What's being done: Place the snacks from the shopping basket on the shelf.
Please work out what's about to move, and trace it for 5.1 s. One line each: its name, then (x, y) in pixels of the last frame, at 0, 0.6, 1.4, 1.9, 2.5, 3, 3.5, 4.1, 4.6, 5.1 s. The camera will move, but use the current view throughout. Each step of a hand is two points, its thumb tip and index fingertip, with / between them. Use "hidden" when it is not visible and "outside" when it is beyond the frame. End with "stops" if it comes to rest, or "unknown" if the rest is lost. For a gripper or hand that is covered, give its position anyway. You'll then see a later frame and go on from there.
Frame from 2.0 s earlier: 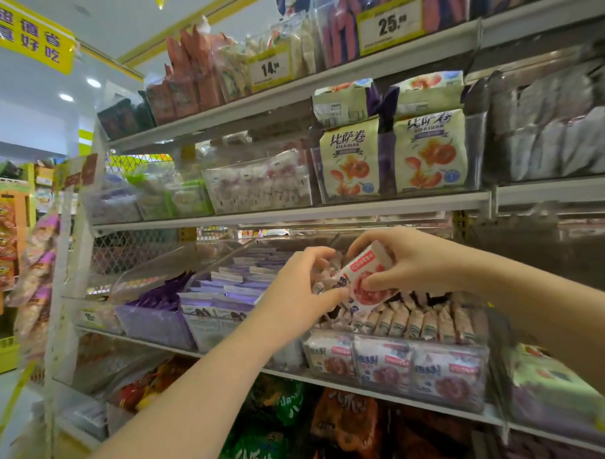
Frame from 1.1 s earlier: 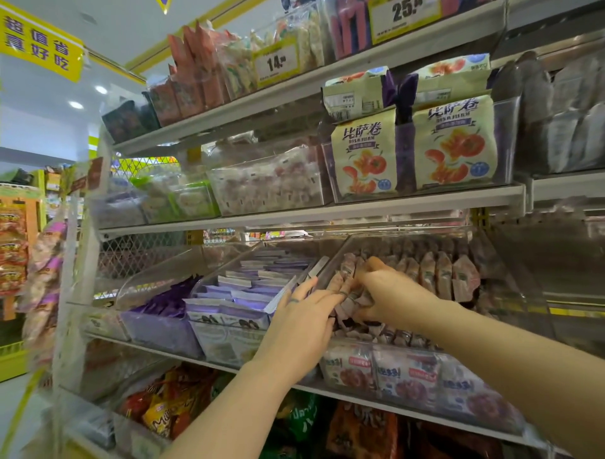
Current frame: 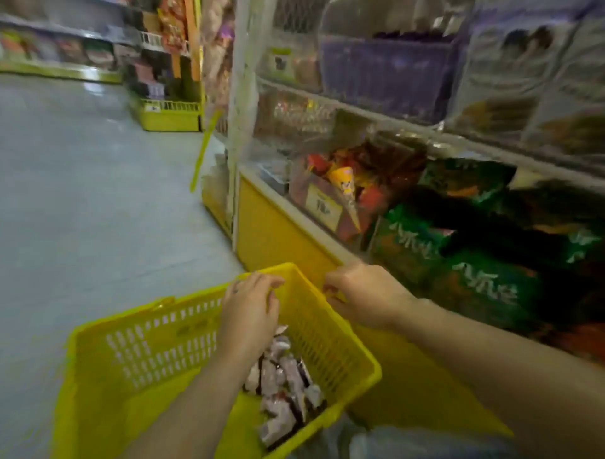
pink and white cookie packets: hidden (278, 423) (256, 370) (231, 405) (223, 423) (215, 394) (212, 379) (237, 373) (222, 371) (225, 369)
left hand: (273, 299)/(284, 287) (271, 428)/(270, 407) (255, 376)/(257, 359) (236, 418)/(240, 378) (225, 435)/(224, 405) (212, 395)/(204, 377) (210, 360)/(217, 359) (240, 359)/(242, 367) (222, 357)/(221, 359) (225, 359)/(221, 354)
right hand: (326, 293)/(321, 288) (307, 411)/(282, 393) (297, 389)/(291, 390) (287, 373)/(281, 373) (238, 376)/(237, 353) (229, 381)/(235, 373) (220, 361)/(228, 371) (242, 368)/(242, 363) (262, 339)/(262, 341) (263, 335)/(269, 328)

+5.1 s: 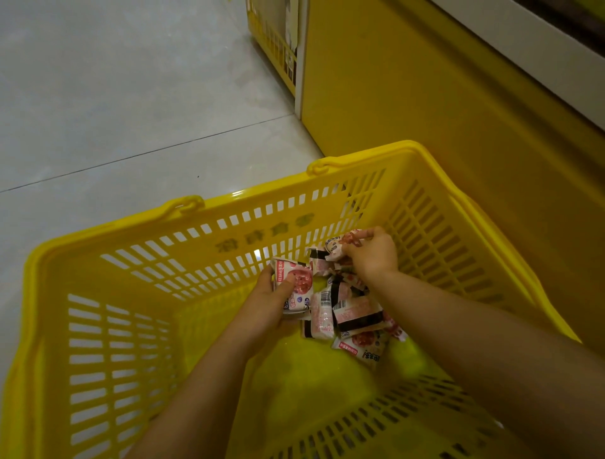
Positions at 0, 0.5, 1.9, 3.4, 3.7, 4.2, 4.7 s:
pink and white cookie packets: hidden hidden (352, 309) (375, 300) (342, 289) (348, 297) (378, 313)
left hand: (293, 274)/(286, 262) (290, 275)/(283, 261) (306, 282)/(288, 266) (297, 278)/(278, 264) stops
right hand: (346, 243)/(356, 235) (343, 237)/(347, 249) (355, 321)/(352, 293) (390, 322)/(379, 298) (352, 313)/(338, 292) (356, 309)/(349, 296) (384, 316)/(392, 309)

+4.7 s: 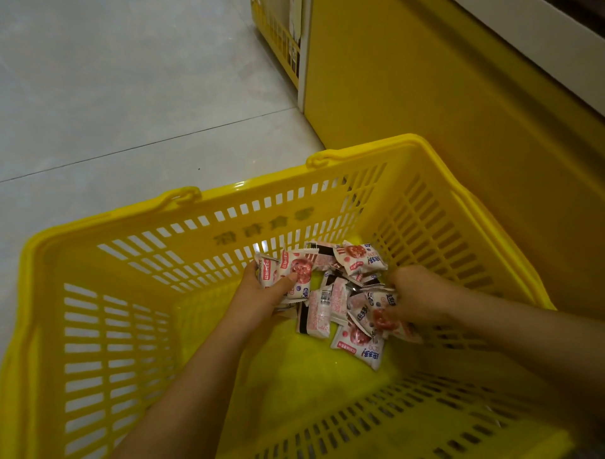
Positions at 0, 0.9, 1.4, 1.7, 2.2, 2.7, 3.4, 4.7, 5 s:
pink and white cookie packets: (289, 274) (288, 275) (302, 269) (357, 203) hidden hidden hidden hidden hidden
pink and white cookie packets: (376, 309) (356, 284) (363, 262) (477, 228) hidden hidden hidden hidden hidden
left hand: (294, 274)/(275, 260) (294, 275)/(273, 260) (308, 271)/(286, 254) (382, 209)/(341, 187) unknown
right hand: (382, 311)/(391, 305) (351, 306)/(362, 292) (356, 271)/(362, 250) (462, 211)/(494, 117) unknown

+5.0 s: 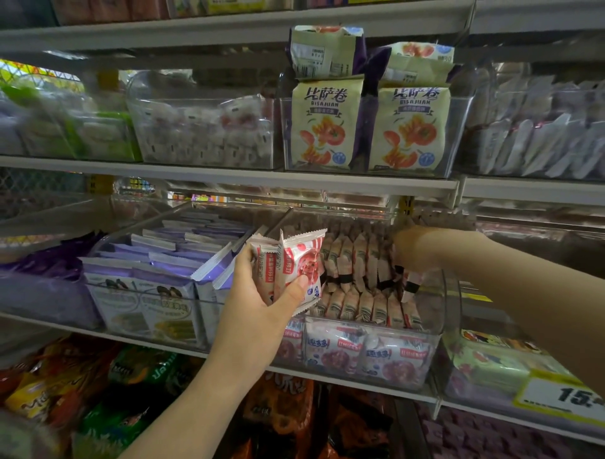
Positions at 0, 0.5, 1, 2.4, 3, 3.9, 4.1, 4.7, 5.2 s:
pink and white cookie packets: (291, 269) (291, 269) (272, 260) (261, 262) (384, 269) (352, 283) (344, 280) (360, 288) (362, 282)
pink and white cookie packets: (405, 269) (403, 268) hidden (400, 253) (400, 253) (400, 253) (400, 253) hidden hidden
left hand: (303, 278)/(272, 238) (302, 279)/(270, 238) (284, 266)/(252, 233) (276, 270)/(245, 233) (395, 300)/(378, 241) (323, 278)/(327, 270) (320, 289)/(317, 284) (343, 294)/(363, 260) (333, 285)/(357, 252)
right hand: (395, 260)/(401, 260) (406, 270)/(394, 258) (351, 261)/(326, 256) (331, 272)/(308, 268) (391, 293)/(358, 229) (347, 291)/(350, 276) (340, 284)/(349, 263) (367, 296)/(358, 269) (360, 281)/(352, 250)

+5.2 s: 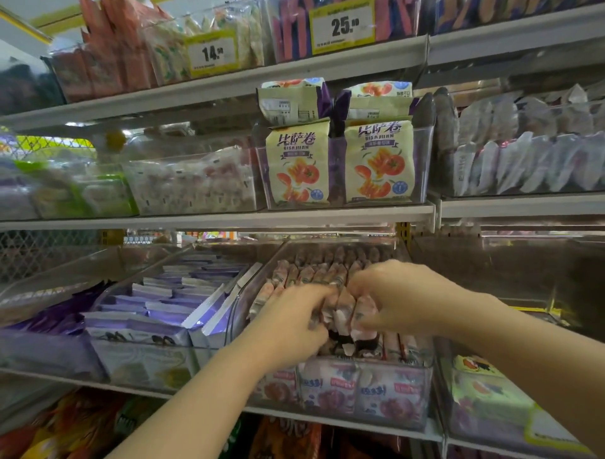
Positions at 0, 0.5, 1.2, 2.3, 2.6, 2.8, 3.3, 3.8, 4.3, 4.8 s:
pink and white cookie packets: (350, 317) (331, 302) stops
left hand: (323, 321)/(345, 285) outside outside outside outside outside outside outside outside outside
right hand: (347, 316)/(339, 283) outside outside outside outside outside outside outside outside outside

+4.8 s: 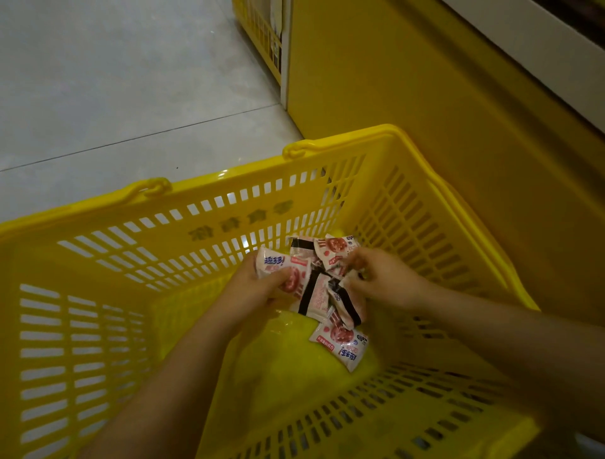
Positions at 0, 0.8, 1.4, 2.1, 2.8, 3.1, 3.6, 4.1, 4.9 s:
pink and white cookie packet: (284, 274) (284, 289) (289, 287) (297, 287) hidden hidden hidden hidden hidden
pink and white cookie packets: (348, 295) (342, 280) (344, 302) (368, 311) hidden hidden hidden hidden hidden
left hand: (290, 265)/(282, 254) (275, 274)/(280, 264) (294, 278)/(284, 274) (306, 269)/(294, 262) unknown
right hand: (343, 279)/(340, 257) (350, 291)/(339, 264) (335, 323)/(337, 303) (365, 323)/(350, 297) unknown

